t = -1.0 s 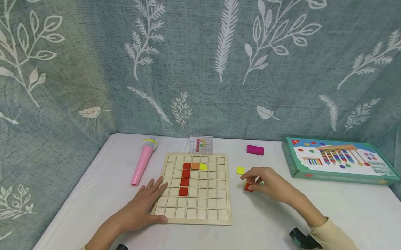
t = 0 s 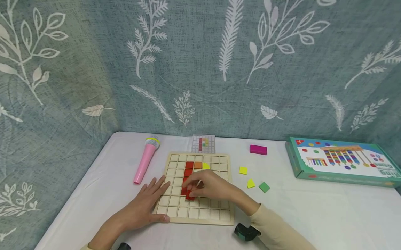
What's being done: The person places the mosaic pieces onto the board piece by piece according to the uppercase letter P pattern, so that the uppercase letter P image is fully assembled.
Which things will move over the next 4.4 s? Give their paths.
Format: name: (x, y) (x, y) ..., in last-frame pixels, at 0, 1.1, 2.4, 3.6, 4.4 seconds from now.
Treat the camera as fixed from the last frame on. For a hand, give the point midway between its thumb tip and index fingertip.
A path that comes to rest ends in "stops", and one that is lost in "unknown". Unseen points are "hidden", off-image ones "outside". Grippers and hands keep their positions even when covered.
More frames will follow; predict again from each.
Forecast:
red square tile: (190, 196) (184, 202) stops
green square tile: (264, 187) (264, 187) (264, 187) (264, 190) (231, 180)
right hand: (179, 189) (173, 197) (239, 178) (248, 184) (218, 175)

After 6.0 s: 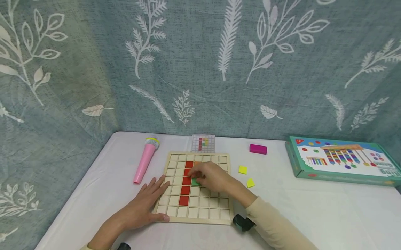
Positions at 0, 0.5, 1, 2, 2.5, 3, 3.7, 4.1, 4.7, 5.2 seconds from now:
yellow quarter-circle tile: (251, 183) (251, 183) (251, 183) (253, 185) (247, 184) (225, 182) (206, 181) stops
right hand: (185, 176) (215, 172) (238, 179) (238, 185) (233, 182) (213, 178) (195, 176) (193, 176) (199, 172) (227, 167)

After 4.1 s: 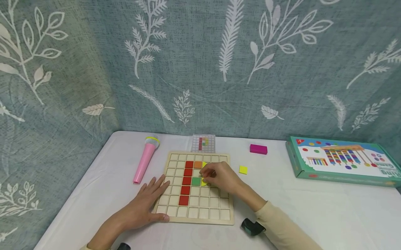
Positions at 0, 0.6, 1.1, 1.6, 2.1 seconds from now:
yellow square tile: (243, 169) (243, 169) (243, 169) (244, 170) (228, 169)
right hand: (194, 176) (199, 173) (228, 167) (232, 167) (220, 163)

